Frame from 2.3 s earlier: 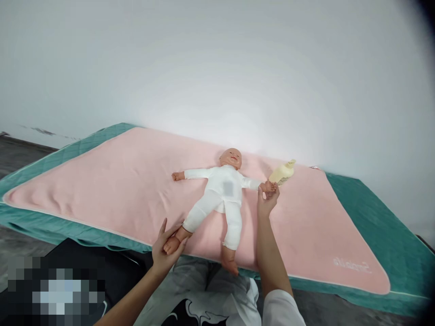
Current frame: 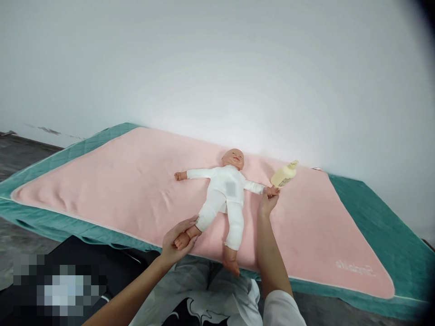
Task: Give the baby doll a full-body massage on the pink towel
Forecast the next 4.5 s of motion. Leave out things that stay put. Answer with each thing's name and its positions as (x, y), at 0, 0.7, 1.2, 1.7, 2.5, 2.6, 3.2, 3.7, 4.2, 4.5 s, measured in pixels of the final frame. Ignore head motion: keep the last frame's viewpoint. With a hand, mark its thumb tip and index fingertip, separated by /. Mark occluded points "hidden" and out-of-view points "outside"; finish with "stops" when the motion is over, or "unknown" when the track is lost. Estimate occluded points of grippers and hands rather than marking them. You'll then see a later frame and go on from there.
left hand: (193, 237)/(193, 224) (187, 243)/(188, 231) (185, 241)/(181, 226) (195, 228)/(191, 214) (211, 207)/(207, 194) (213, 204)/(210, 192) (216, 202)/(213, 191) (210, 210)/(207, 198) (193, 237)/(192, 224) (189, 239)/(187, 228)

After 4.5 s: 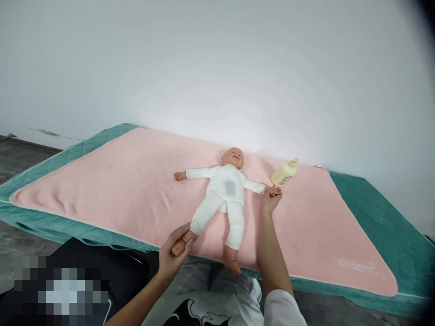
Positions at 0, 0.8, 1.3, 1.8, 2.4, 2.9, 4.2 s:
left hand: (189, 240)/(188, 228) (192, 234)/(186, 220) (210, 209)/(205, 196) (219, 198)/(216, 186) (205, 218)/(202, 203) (189, 240)/(186, 229) (203, 216)/(199, 207)
right hand: (267, 187)/(277, 188) (264, 186)/(278, 183) (244, 192)/(250, 185) (240, 195)/(240, 187) (257, 185)/(264, 180) (270, 186)/(276, 187) (257, 188)/(264, 182)

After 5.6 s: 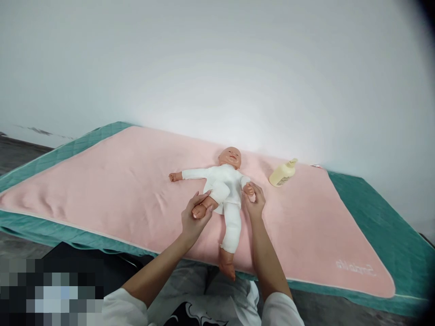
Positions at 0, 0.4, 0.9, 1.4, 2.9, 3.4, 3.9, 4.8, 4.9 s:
left hand: (209, 206)/(207, 196) (191, 228)/(190, 217) (189, 251)/(179, 233) (187, 254)/(183, 242) (184, 176)/(184, 175) unknown
right hand: (245, 192)/(249, 184) (264, 185)/(274, 181) (269, 184)/(279, 186) (268, 186)/(281, 187) (227, 266)/(244, 244) (225, 264)/(240, 251) (252, 260)/(271, 252) (243, 206)/(255, 199) (240, 205)/(252, 197)

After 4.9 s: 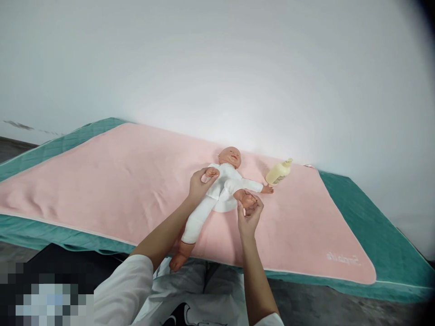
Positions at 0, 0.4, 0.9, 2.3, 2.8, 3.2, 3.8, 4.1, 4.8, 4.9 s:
left hand: (218, 176)/(214, 171) (222, 187)/(222, 177) (218, 189)/(218, 180) (177, 169)/(177, 170) (201, 173)/(197, 166) (214, 186)/(218, 180) (215, 190)/(222, 186) (212, 187)/(215, 181) (185, 169)/(183, 169) (180, 169)/(179, 169)
right hand: (240, 202)/(252, 195) (239, 201)/(251, 193) (242, 202)/(254, 193) (241, 254)/(250, 244) (255, 245)/(271, 235) (250, 222)/(265, 210) (238, 211)/(250, 200) (241, 213)/(252, 204) (249, 241)/(263, 235) (249, 244)/(263, 238)

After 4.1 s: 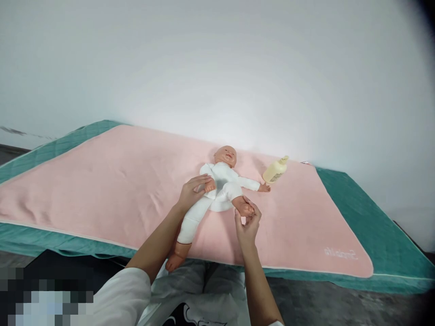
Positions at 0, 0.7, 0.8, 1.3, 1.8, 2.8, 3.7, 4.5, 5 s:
left hand: (209, 187)/(211, 180) (181, 170)/(178, 170) (176, 169)/(175, 170) (173, 170)/(173, 173) (172, 172)/(171, 174) (208, 188)/(214, 185) (208, 190)/(215, 187) (186, 168)/(180, 162) (172, 166)/(170, 168)
right hand: (237, 212)/(248, 203) (246, 239)/(260, 233) (246, 243)/(260, 236) (238, 255)/(248, 246) (236, 254)/(244, 246) (242, 219)/(253, 207) (235, 211)/(245, 200) (246, 246)/(263, 236) (240, 252)/(251, 240)

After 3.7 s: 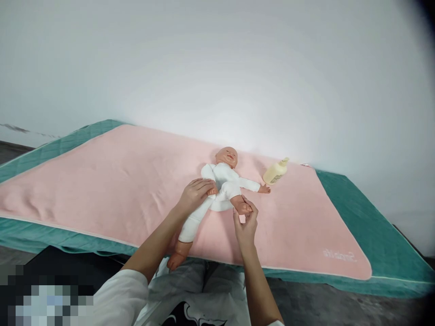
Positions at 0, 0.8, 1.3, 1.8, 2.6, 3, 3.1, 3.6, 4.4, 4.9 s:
left hand: (210, 190)/(216, 187) (188, 168)/(183, 162) (174, 166)/(172, 168) (175, 166)/(172, 169) (209, 185)/(211, 179) (213, 193)/(216, 187) (214, 194)/(217, 188) (213, 194)/(216, 186) (189, 172)/(183, 167) (172, 171)/(171, 172)
right hand: (235, 211)/(245, 200) (246, 246)/(263, 236) (240, 252)/(251, 240) (240, 252)/(252, 240) (245, 225)/(256, 215) (237, 209)/(247, 198) (236, 206)/(245, 195) (234, 206)/(244, 196) (243, 246)/(252, 237) (237, 253)/(246, 242)

